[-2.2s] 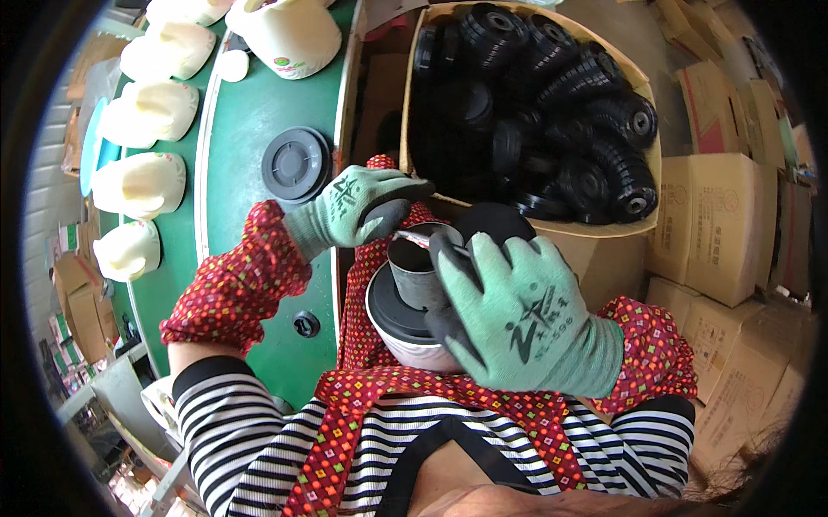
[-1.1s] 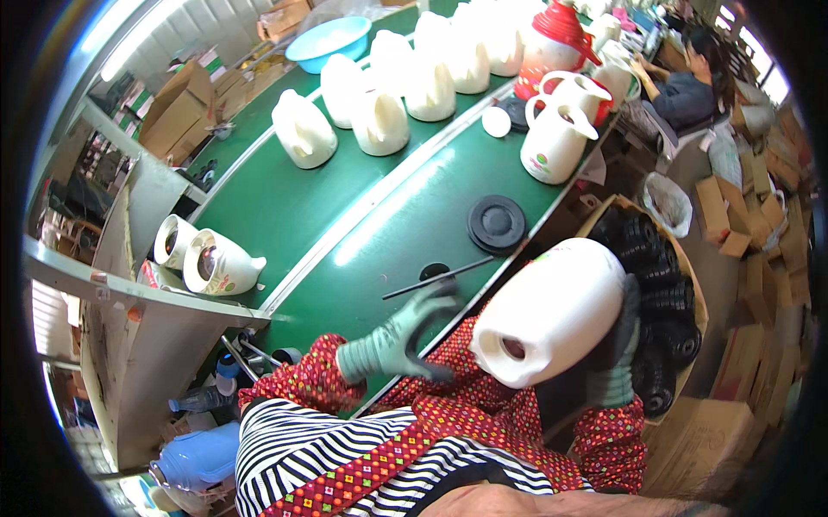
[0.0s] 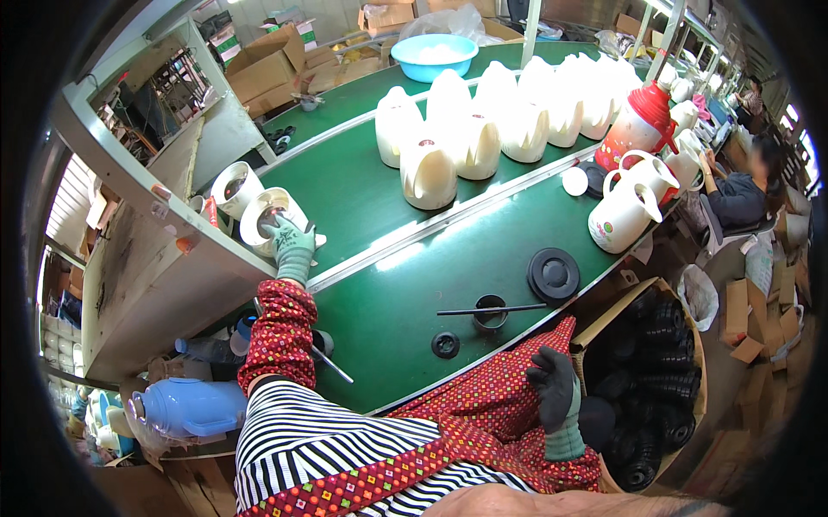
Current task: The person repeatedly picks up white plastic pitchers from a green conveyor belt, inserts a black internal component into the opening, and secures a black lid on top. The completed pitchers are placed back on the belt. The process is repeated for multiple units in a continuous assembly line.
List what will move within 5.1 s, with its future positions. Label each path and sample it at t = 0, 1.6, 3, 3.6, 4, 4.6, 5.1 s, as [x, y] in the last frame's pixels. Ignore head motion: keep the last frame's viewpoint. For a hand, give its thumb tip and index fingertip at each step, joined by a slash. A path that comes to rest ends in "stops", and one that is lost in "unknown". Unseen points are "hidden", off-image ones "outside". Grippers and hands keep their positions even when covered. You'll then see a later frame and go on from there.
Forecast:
white plastic pitcher: [277, 222] [476, 322] [560, 383] [567, 416] [576, 423] [566, 408] [538, 438]
round black base lid: [554, 274] [558, 272] [589, 387] [582, 417] [583, 430] [581, 422] [559, 467]
left hand: [315, 223]/[272, 207] [476, 328]/[491, 306] [511, 333]/[521, 314] [529, 347]/[541, 341] [549, 357]/[570, 341] [534, 360]/[555, 335] [513, 411]/[533, 396]
right hand: [561, 359]/[545, 350] [554, 293]/[561, 270] [599, 392]/[605, 357] [619, 393]/[588, 369] [598, 416]/[604, 380] [596, 420]/[600, 381] [516, 515]/[576, 472]

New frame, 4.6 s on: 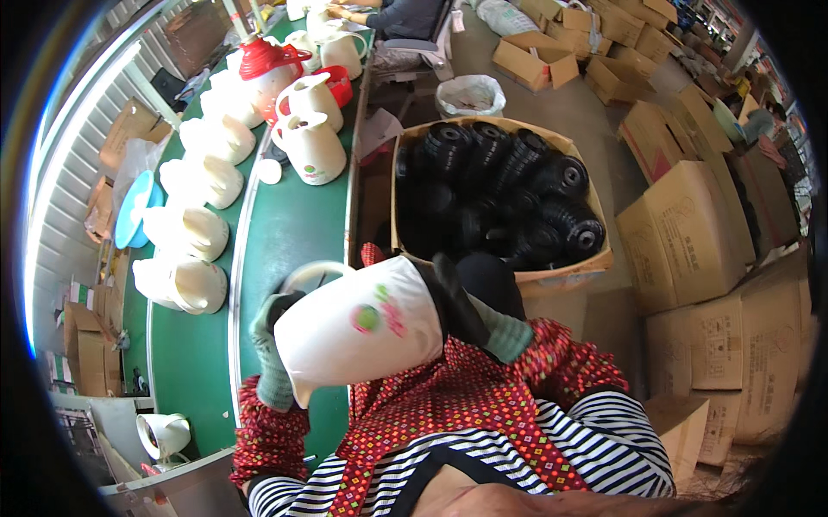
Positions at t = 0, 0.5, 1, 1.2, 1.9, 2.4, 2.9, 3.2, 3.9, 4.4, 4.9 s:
white plastic pitcher: [360, 326] [365, 366] [391, 329] [373, 330] [366, 332] [365, 319] [443, 310] [438, 341] [406, 262] stops
metal socket wrench with rod handle: hidden [307, 317] [307, 317] [307, 317] [307, 317] [307, 317] [309, 319] [305, 319] [368, 224] [388, 221] [408, 240]
round black base lid: [433, 297] [417, 358] [467, 316] hidden hidden hidden hidden hidden [397, 250] stops
left hand: [321, 321]/[309, 294] [368, 358]/[374, 331] [352, 322]/[340, 282] [337, 318]/[329, 290] [380, 386]/[376, 333] [382, 370]/[368, 324] [322, 325]/[302, 299] [306, 308]/[295, 287] [350, 259]/[351, 229] [481, 221]/[479, 223] [514, 259]/[499, 233]
right hand: [424, 290]/[394, 265] [451, 419]/[395, 364] [436, 311]/[419, 291] [426, 301]/[413, 275] [415, 380]/[379, 339] [426, 336]/[410, 283] [435, 255]/[448, 247] [385, 306]/[400, 288] [369, 231]/[358, 213] [395, 252]/[382, 258] [402, 260]/[390, 257]

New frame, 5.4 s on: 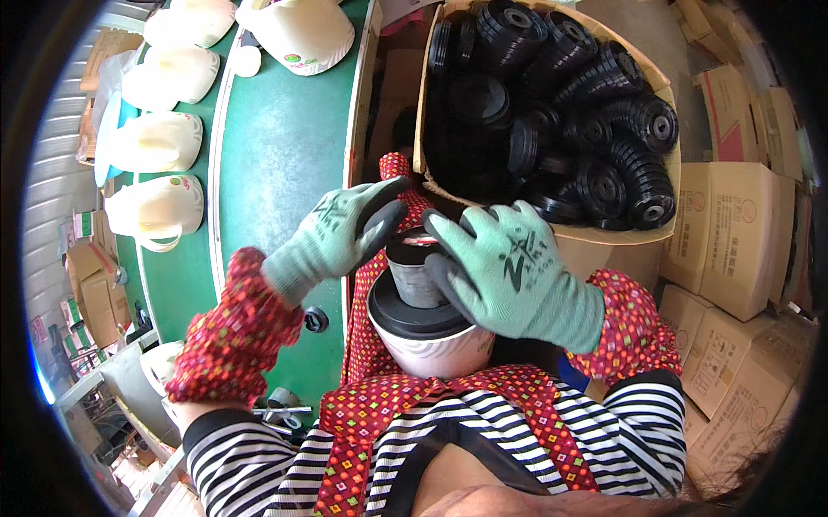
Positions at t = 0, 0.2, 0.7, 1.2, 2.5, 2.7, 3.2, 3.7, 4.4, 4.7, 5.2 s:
white plastic pitcher: [433, 336] [433, 336] [393, 368] [247, 313] [145, 253] stops
metal socket wrench with rod handle: [420, 268] [424, 258] [300, 232] hidden hidden hidden hidden hidden [283, 241] stops
round black base lid: [420, 308] [420, 308] [400, 301] hidden hidden hidden hidden hidden hidden hidden hidden
stack of black lids: [507, 39] [507, 39] [507, 39] [507, 39] [507, 39] [507, 39] [498, 38] [502, 34] [462, 78] [343, 129] [276, 179]
left hand: [393, 213]/[405, 181] [405, 210]/[410, 196] [293, 251]/[285, 252] [283, 369]/[267, 331] [385, 124]/[379, 57] [489, 83]/[492, 25] [495, 51]/[502, 12] [498, 35]/[499, 1] [429, 131]/[387, 89] [314, 173]/[351, 141] [278, 214]/[309, 195]
right hand: [446, 267]/[442, 215] [443, 276]/[449, 208] [452, 301]/[463, 260] [328, 211]/[311, 215] [568, 88]/[553, 97] [538, 69]/[524, 80] [503, 67]/[493, 57] [519, 61]/[504, 51] [559, 65]/[541, 51] [331, 145]/[309, 85] [270, 205]/[229, 174]

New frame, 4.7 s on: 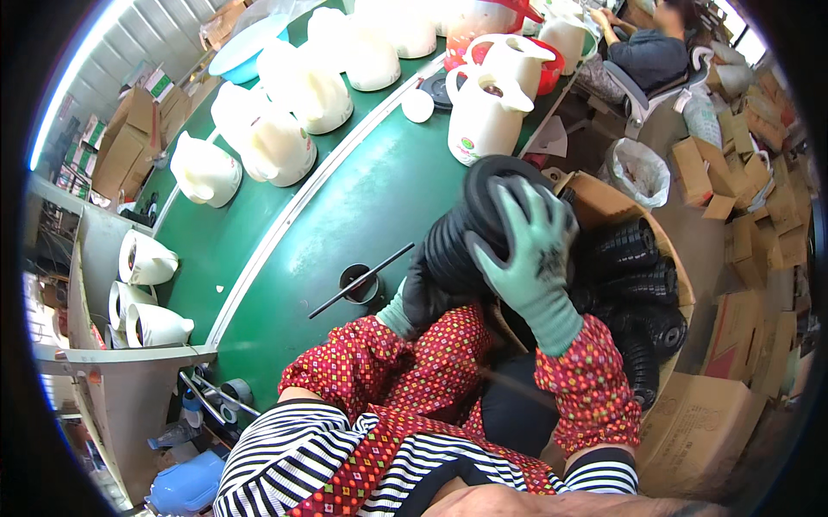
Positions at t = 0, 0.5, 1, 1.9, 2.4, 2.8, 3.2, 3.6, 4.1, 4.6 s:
white plastic pitcher: [146, 258] [146, 258] [146, 258] [146, 258] [146, 258] [146, 258] [140, 254] [147, 254] [227, 306] [378, 407]
stack of black lids: [481, 233] [372, 233] [368, 241] [383, 229] [393, 224] [377, 227] [390, 221] stops
smartphone: hidden hidden [213, 457] [227, 431] [214, 446] stops
left hand: [422, 244]/[464, 240] [363, 252]/[396, 255] [259, 429]/[224, 412] [239, 426]/[215, 427] [275, 450]/[227, 436] [253, 357]/[217, 325] [161, 245]/[138, 244] [163, 248]/[154, 247] [241, 360]/[235, 343] [334, 410]/[351, 371]
right hand: [478, 243]/[499, 188] [383, 247]/[373, 194] [411, 235]/[389, 182] [406, 223]/[385, 180] [417, 212]/[395, 166] [407, 226]/[387, 170] [433, 354]/[428, 296] [399, 371]/[395, 317] [249, 271]/[288, 259] [431, 442]/[420, 378]

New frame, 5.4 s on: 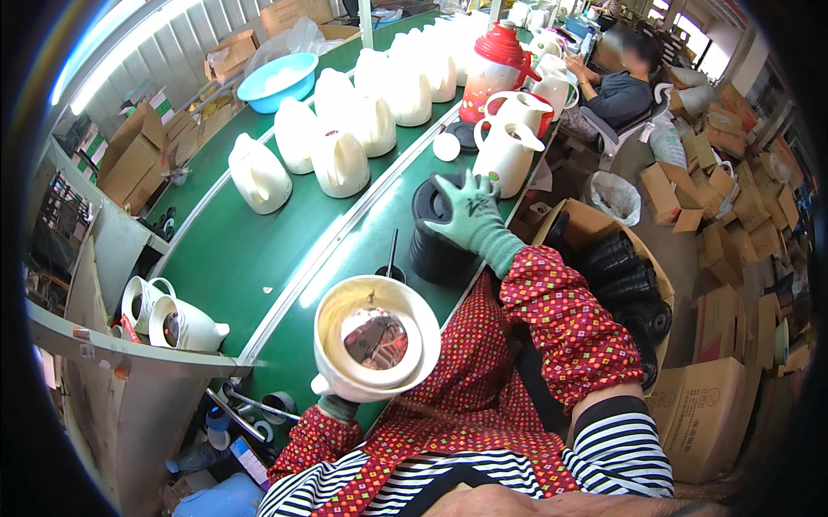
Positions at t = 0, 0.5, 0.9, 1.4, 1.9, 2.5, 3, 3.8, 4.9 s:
white plastic pitcher: [376, 337] [435, 365] [476, 370] [487, 389] [481, 392] [496, 383] [504, 380] [507, 380] [512, 358]
round black base lid: [444, 204] [496, 349] [555, 369] [549, 387] [552, 387] [576, 387] [566, 364] [578, 382] [574, 363]
left hand: [370, 333]/[375, 312] [426, 359]/[434, 332] [450, 365]/[455, 338] [453, 374]/[456, 347] [455, 383]/[459, 357] [462, 370]/[467, 344] [448, 352]/[446, 321] [500, 341]/[500, 314] [459, 342]/[462, 316]
right hand: [425, 226]/[439, 177] [483, 395]/[499, 310] [543, 407]/[559, 331] [549, 382]/[554, 339] [536, 415]/[558, 345] [556, 409]/[581, 338] [576, 347]/[556, 315] [541, 393]/[585, 333] [569, 361]/[576, 316]

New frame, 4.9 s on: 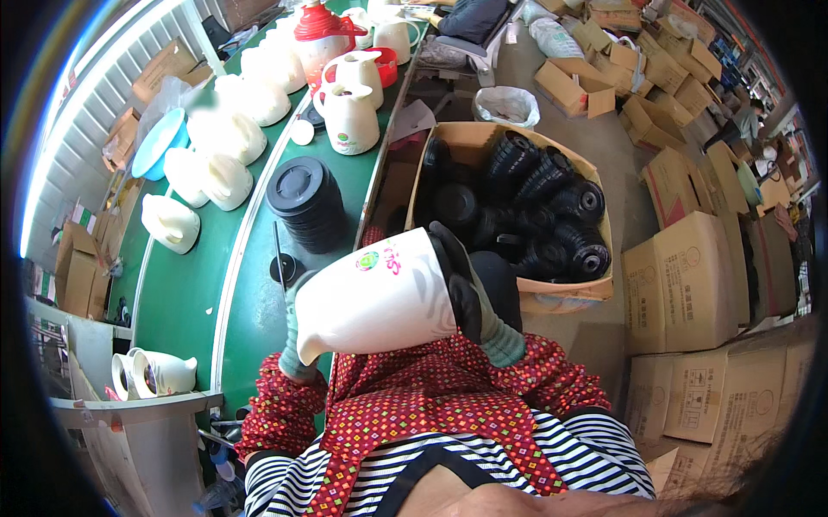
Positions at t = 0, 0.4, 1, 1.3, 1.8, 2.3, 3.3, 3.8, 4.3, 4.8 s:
white plastic pitcher: [375, 297] [372, 307] [372, 302] [377, 307] [381, 294] [431, 331] [450, 289] stops
metal socket wrench with rod handle: [285, 269] [285, 269] [285, 269] [285, 269] [285, 269] [284, 273] [443, 215] [443, 229] [444, 241] [435, 233]
round black base lid: [450, 278] hidden hidden hidden hidden hidden [443, 259] stops
left hand: [345, 303]/[339, 278] [333, 287]/[329, 261] [374, 356]/[375, 299] [387, 352]/[385, 308] [393, 344]/[368, 302] [300, 291]/[271, 265] [417, 222]/[426, 193] [528, 245]/[530, 223] [418, 240]/[416, 218] [417, 230]/[420, 233]
right hand: [446, 278]/[438, 230] [426, 283]/[416, 262] [413, 344]/[379, 303] [411, 344]/[383, 314] [446, 274]/[424, 275] [416, 288]/[438, 272] [424, 229]/[424, 227] [424, 246]/[413, 243] [460, 264]/[446, 233] [457, 268]/[453, 226]

